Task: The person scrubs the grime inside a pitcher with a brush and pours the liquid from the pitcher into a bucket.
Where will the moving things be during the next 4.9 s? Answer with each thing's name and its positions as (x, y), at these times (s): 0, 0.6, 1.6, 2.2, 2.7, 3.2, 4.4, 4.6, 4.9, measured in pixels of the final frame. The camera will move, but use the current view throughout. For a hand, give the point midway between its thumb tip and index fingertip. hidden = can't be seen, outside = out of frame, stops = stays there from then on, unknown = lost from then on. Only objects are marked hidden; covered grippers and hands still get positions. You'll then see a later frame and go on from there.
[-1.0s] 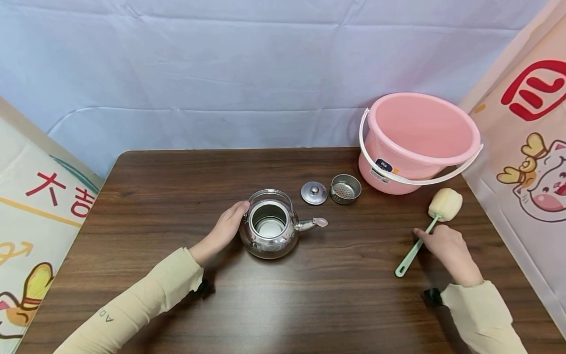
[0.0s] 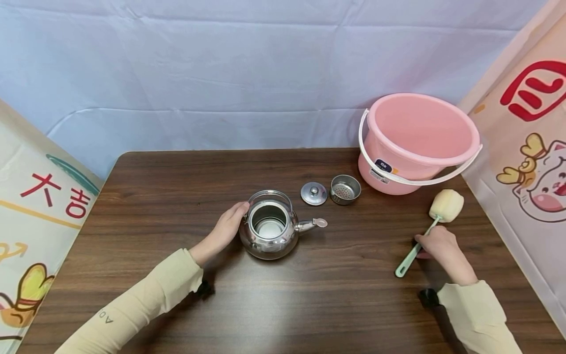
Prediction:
sponge brush with green handle: (431, 228) (440, 222) (489, 185) (474, 163) (457, 155) (433, 149) (397, 145) (391, 148) (382, 150)
right hand: (428, 242) (433, 236) (480, 193) (468, 180) (457, 171) (443, 164) (421, 156) (417, 156) (408, 155)

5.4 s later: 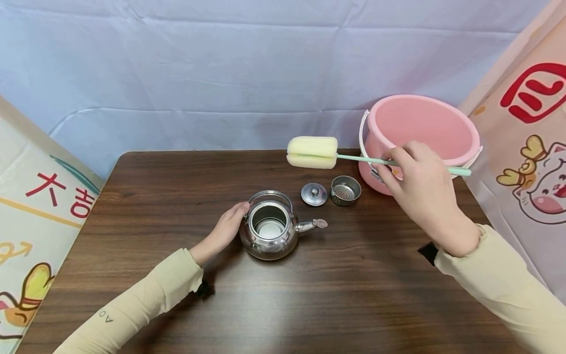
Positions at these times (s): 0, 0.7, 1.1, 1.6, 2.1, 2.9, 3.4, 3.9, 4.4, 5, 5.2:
sponge brush with green handle: (364, 159) (341, 176) (331, 187) (325, 195) (321, 200) (311, 203) (304, 204) (297, 211) (291, 209) (291, 204) (292, 204)
right hand: (388, 161) (365, 176) (354, 185) (346, 192) (341, 196) (336, 195) (326, 198) (315, 204) (308, 202) (308, 197) (309, 197)

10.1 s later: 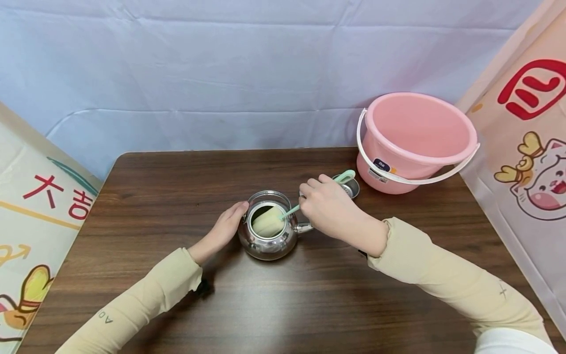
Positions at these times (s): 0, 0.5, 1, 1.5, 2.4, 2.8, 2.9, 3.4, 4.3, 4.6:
sponge brush with green handle: (294, 209) (294, 213) (289, 217) (280, 219) (282, 207) (287, 206) (288, 206) (294, 208) (292, 216) (287, 217)
right hand: (316, 201) (315, 205) (308, 210) (299, 212) (302, 201) (306, 200) (308, 200) (314, 200) (313, 210) (306, 210)

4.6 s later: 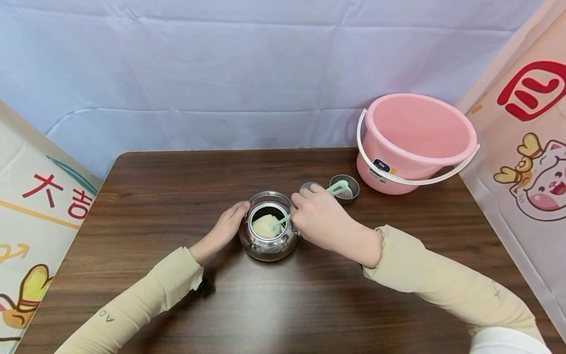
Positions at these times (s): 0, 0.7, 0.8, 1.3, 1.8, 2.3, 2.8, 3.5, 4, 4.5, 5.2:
sponge brush with green handle: (287, 217) (282, 210) (283, 209) (286, 206) (290, 209) (290, 211) (289, 213) (285, 222) (276, 219) (280, 210) (289, 214)
right hand: (307, 210) (303, 202) (304, 202) (305, 200) (308, 202) (307, 204) (307, 204) (301, 210) (292, 209) (299, 203) (307, 206)

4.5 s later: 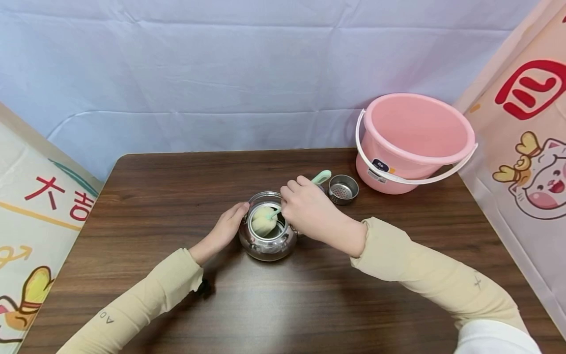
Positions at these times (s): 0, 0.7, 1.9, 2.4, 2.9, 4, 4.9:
sponge brush with green handle: (279, 210) (288, 214) (279, 222) (283, 211) (293, 207) (289, 218) (293, 205)
right hand: (298, 203) (306, 206) (296, 211) (304, 205) (310, 203) (309, 214) (310, 198)

